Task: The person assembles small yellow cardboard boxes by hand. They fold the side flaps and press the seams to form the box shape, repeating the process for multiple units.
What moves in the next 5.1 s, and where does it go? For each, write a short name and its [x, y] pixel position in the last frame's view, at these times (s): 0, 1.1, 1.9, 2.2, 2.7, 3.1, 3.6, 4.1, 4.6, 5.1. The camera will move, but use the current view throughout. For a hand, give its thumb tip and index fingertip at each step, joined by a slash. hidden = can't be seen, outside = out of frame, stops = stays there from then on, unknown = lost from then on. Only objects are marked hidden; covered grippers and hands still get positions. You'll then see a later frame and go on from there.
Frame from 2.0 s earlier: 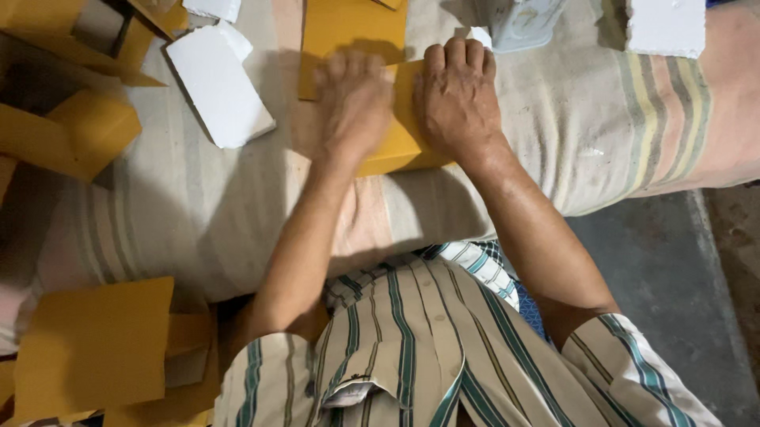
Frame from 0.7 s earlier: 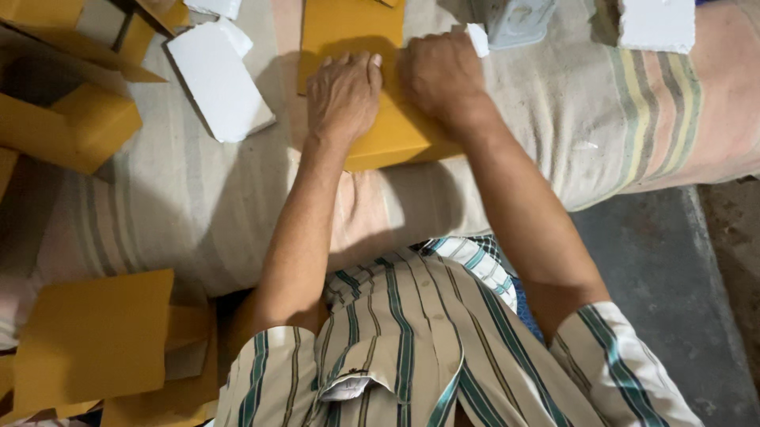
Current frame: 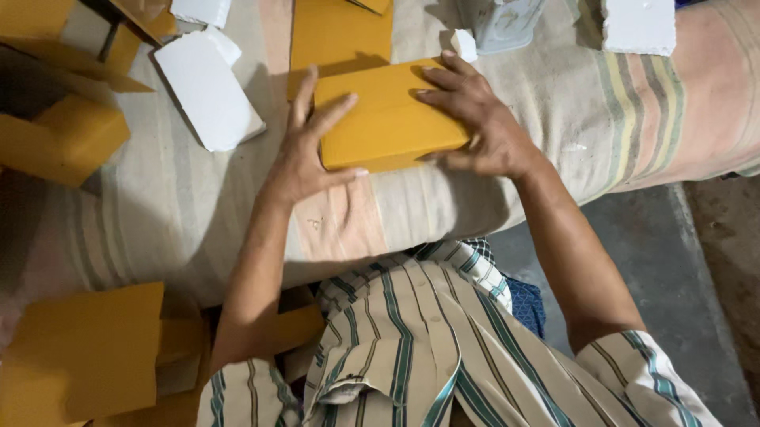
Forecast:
small yellow cardboard box: [389, 114] [389, 107] [386, 126] [388, 125] [364, 132] [399, 131] [403, 127] [391, 125] [388, 120] [388, 130]
left hand: [366, 176]/[353, 99] [355, 97]/[323, 67] [312, 98]/[330, 79] [349, 110]/[342, 87] [337, 125]/[325, 92] [381, 90]/[373, 82] [384, 102]/[366, 85] [382, 183]/[383, 119] [352, 115]/[314, 95] [363, 139]/[311, 90]
right hand: [425, 161]/[421, 88] [439, 73]/[438, 49] [444, 105]/[436, 72] [408, 102]/[433, 57] [373, 109]/[387, 77] [414, 87]/[423, 84] [419, 95]/[434, 81] [393, 180]/[395, 98] [427, 116]/[451, 90] [421, 135]/[446, 74]

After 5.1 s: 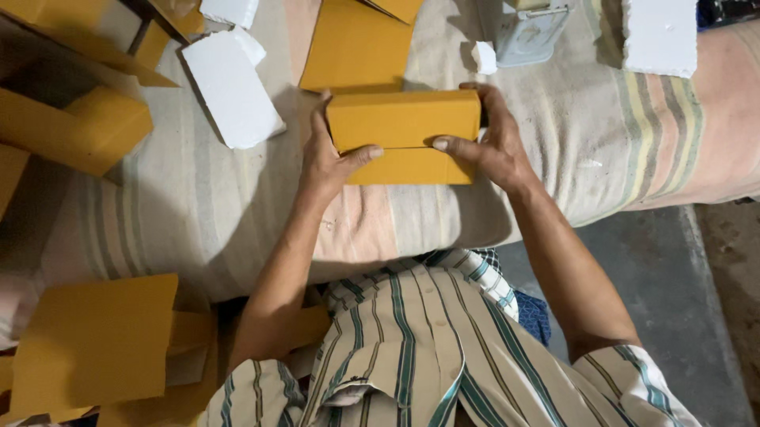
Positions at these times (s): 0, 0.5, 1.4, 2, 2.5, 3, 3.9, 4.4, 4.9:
small yellow cardboard box: [405, 136] [402, 136] [422, 141] [449, 193] hidden hidden hidden hidden hidden
small yellow cardboard box: [359, 47] [359, 47] [359, 47] [359, 47] [359, 47] [386, 51] [430, 113] [415, 102] [401, 116]
left hand: [380, 144]/[332, 93] [369, 160]/[362, 133] [415, 113]/[382, 108] [391, 182]/[372, 141] outside [370, 75]/[324, 71] [305, 122]/[301, 113] [334, 104]/[317, 88] [345, 128]/[338, 113]
right hand: [438, 144]/[466, 85] [433, 144]/[440, 134] [431, 109]/[451, 89] [522, 128]/[503, 116] [471, 150]/[472, 137] [465, 154]/[467, 142] [536, 121]/[603, 76] [504, 115]/[501, 77] [438, 87]/[477, 29]

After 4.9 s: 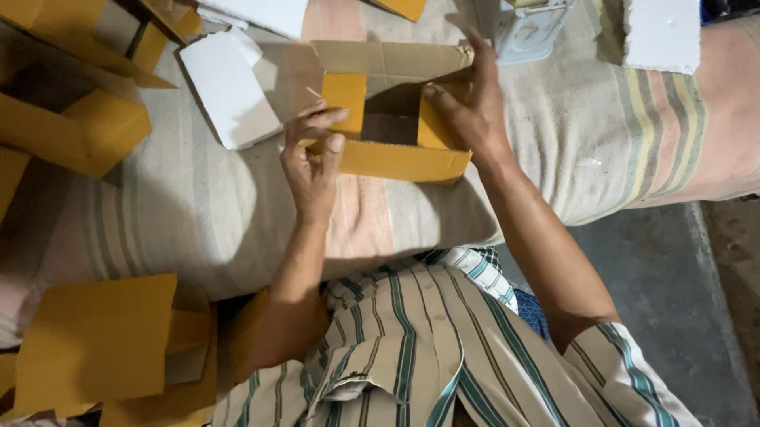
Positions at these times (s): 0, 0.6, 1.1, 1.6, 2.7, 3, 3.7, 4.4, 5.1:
small yellow cardboard box: [394, 116] [410, 107] [411, 119] [416, 118] [414, 118] [417, 117] [417, 105] [417, 122] [417, 119]
left hand: [340, 129]/[334, 113] [380, 118]/[306, 81] [372, 115]/[370, 90] [404, 88]/[399, 71] [381, 77]/[375, 73] [391, 72]/[385, 56] [410, 135]/[413, 87] [403, 77]/[388, 59] [381, 162]/[355, 93]
right hand: [434, 86]/[473, 27] [476, 99]/[509, 54] [396, 85]/[404, 28] [422, 66]/[440, 58] [393, 76]/[400, 67] [410, 145]/[433, 65] [424, 129]/[426, 83] [417, 67]/[434, 66] [452, 161]/[458, 74]

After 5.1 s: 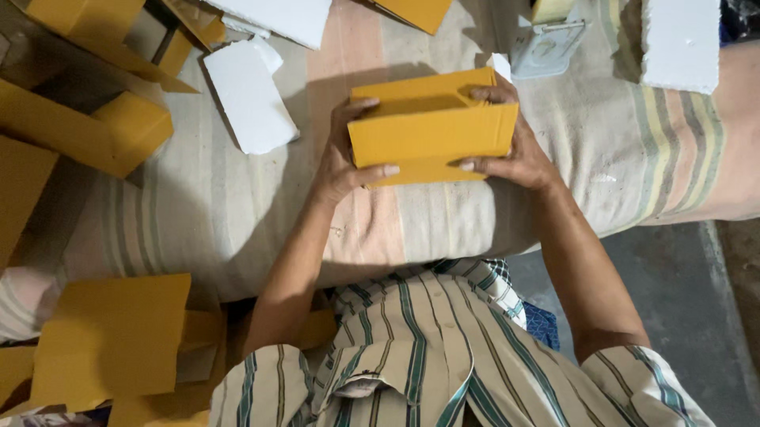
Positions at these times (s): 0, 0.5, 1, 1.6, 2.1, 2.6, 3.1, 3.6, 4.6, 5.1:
small yellow cardboard box: [432, 130] [425, 150] [417, 110] [412, 117] [411, 124] [409, 125] [414, 126] [414, 125] [419, 132] [422, 132]
left hand: [394, 172]/[371, 103] [349, 111]/[380, 115] [344, 99]/[357, 95] [375, 120]/[350, 73] [372, 116]/[370, 82] [372, 111]/[371, 91] [370, 131]/[352, 94] [419, 81]/[409, 89] [386, 94]/[373, 97] [400, 111]/[392, 99]
right hand: [464, 173]/[473, 88] [498, 113]/[483, 90] [485, 52]/[479, 67] [466, 106]/[466, 81] [477, 100]/[453, 95] [456, 128]/[468, 69] [396, 99]/[412, 78] [426, 90]/[439, 86] [382, 126]/[360, 86] [385, 83]/[385, 78]

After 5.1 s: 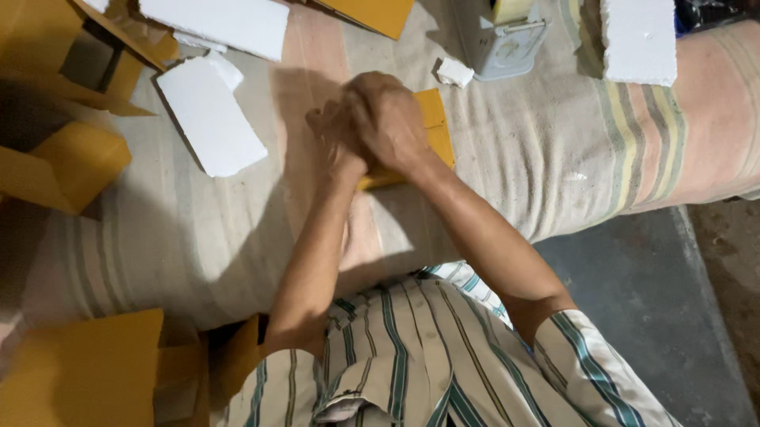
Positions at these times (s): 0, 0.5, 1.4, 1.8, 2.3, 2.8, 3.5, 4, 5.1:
small yellow cardboard box: [394, 140] [379, 143] [383, 141] [385, 135] [384, 137] [388, 141] [402, 154] [397, 178] outside
left hand: [371, 119]/[361, 107] [346, 111]/[339, 115] [380, 200]/[369, 121] [377, 188]/[377, 118] [384, 194]/[371, 117] [379, 112]/[372, 102] [356, 153]/[329, 129] [360, 187]/[318, 158] outside
right hand: [351, 95]/[351, 88] [400, 95]/[411, 100] [394, 191]/[390, 104] [383, 185]/[391, 108] [390, 186]/[389, 105] [383, 116]/[391, 99] [434, 130]/[459, 88] [419, 143]/[463, 91] [442, 153]/[450, 128]

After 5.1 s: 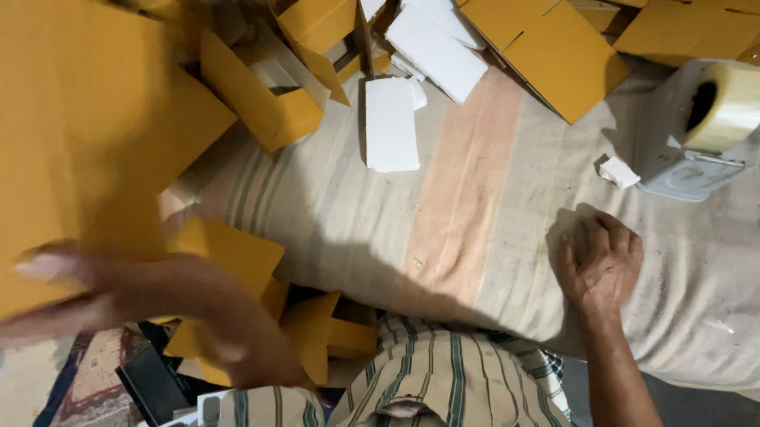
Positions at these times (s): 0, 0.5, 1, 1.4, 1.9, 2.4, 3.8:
small yellow cardboard box: [544, 47] [544, 47] [544, 47] [560, 57] [591, 210] [572, 201] [565, 183]
left hand: [12, 242]/outside outside [529, 99]/[530, 123] [563, 76]/[553, 80] [446, 166]/[441, 156] [443, 158]/[440, 153] [494, 166]/[481, 110]
right hand: [566, 241]/[584, 222] [563, 246]/[581, 224] [557, 245]/[578, 223] [556, 242]/[579, 219] [640, 260]/[702, 235] [654, 241]/[674, 211] [626, 201]/[680, 157]

